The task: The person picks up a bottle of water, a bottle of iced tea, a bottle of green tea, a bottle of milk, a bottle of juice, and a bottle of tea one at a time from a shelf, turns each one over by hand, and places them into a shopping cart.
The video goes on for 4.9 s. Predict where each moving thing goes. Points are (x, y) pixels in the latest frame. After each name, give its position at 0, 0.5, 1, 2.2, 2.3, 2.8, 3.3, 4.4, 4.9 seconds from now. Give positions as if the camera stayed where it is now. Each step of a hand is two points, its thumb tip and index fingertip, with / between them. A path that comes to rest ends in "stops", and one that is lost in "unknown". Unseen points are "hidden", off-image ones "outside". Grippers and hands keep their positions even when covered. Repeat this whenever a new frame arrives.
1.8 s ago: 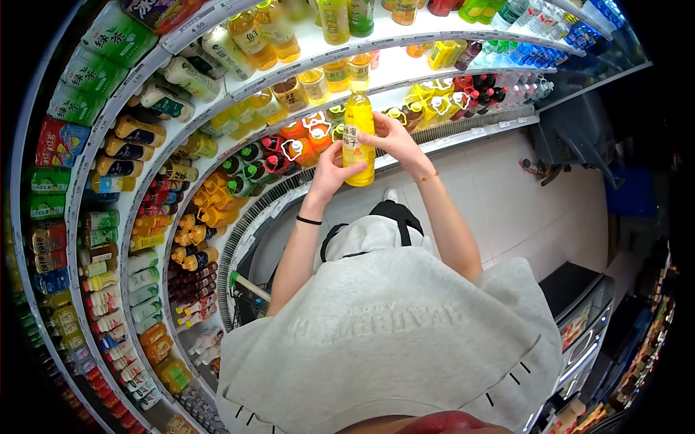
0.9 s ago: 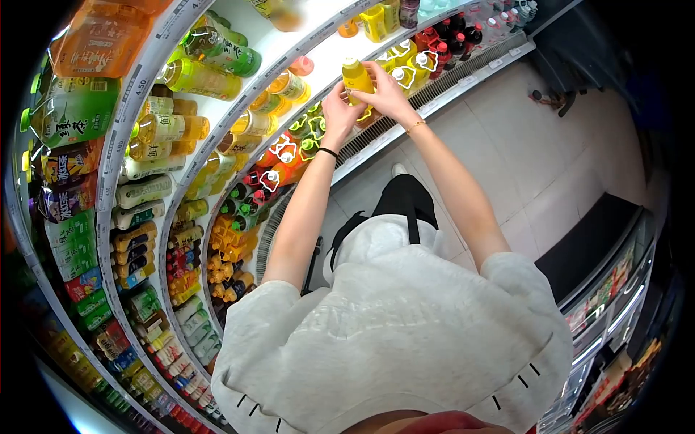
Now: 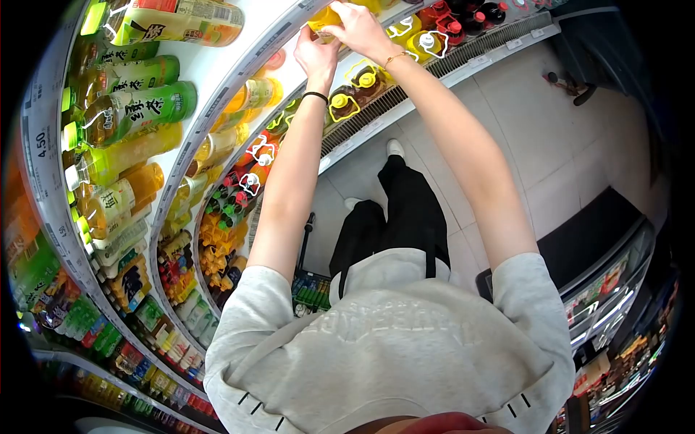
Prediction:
black wire shopping cart with green trim: (311, 292) (311, 292) (311, 292) (311, 292) (311, 292) (323, 308) (324, 310) (318, 333) (314, 342)
left hand: (341, 33)/(320, 25) (328, 62)/(318, 49) (318, 225)/(319, 218) (305, 334)/(300, 331) (300, 345)/(292, 346) (324, 325)/(323, 324) (319, 321)/(326, 319) (312, 326)/(319, 325) (299, 334)/(307, 333)
right hand: (325, 23)/(322, 3) (357, 64)/(359, 56) (421, 174)/(427, 179) (336, 254)/(343, 245) (316, 275)/(324, 266) (280, 322)/(279, 309) (272, 314)/(270, 307) (272, 329)/(270, 322) (272, 330)/(273, 325)

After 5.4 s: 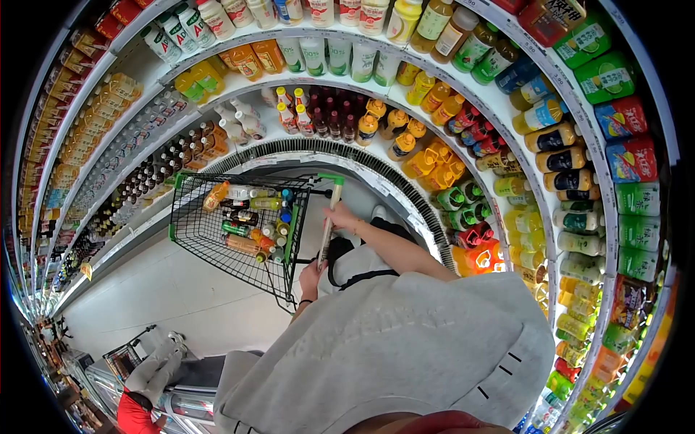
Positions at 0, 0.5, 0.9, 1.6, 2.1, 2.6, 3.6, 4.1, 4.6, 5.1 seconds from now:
amber tea bottle with white and orange label: (454, 35) (454, 35) (454, 35) (452, 35) (433, 53) (292, 190) (268, 280) (266, 270) (257, 266) (253, 250)
left hand: (327, 261)/(320, 266) (309, 243)/(308, 243) (330, 118)/(347, 118) (420, 53)/(435, 51) (405, 59)/(416, 57) (292, 233)/(309, 211) (294, 310)/(286, 291) (298, 293)/(283, 293) (293, 288)/(271, 293) (285, 283)/(277, 278)
right hand: (323, 208)/(327, 212) (351, 175)/(356, 176) (435, 67)/(434, 63) (456, 21)/(469, 16) (437, 49)/(458, 34) (269, 167)/(252, 162) (223, 275)/(228, 294) (219, 264)/(230, 289) (219, 254)/(223, 277) (215, 234)/(216, 268)

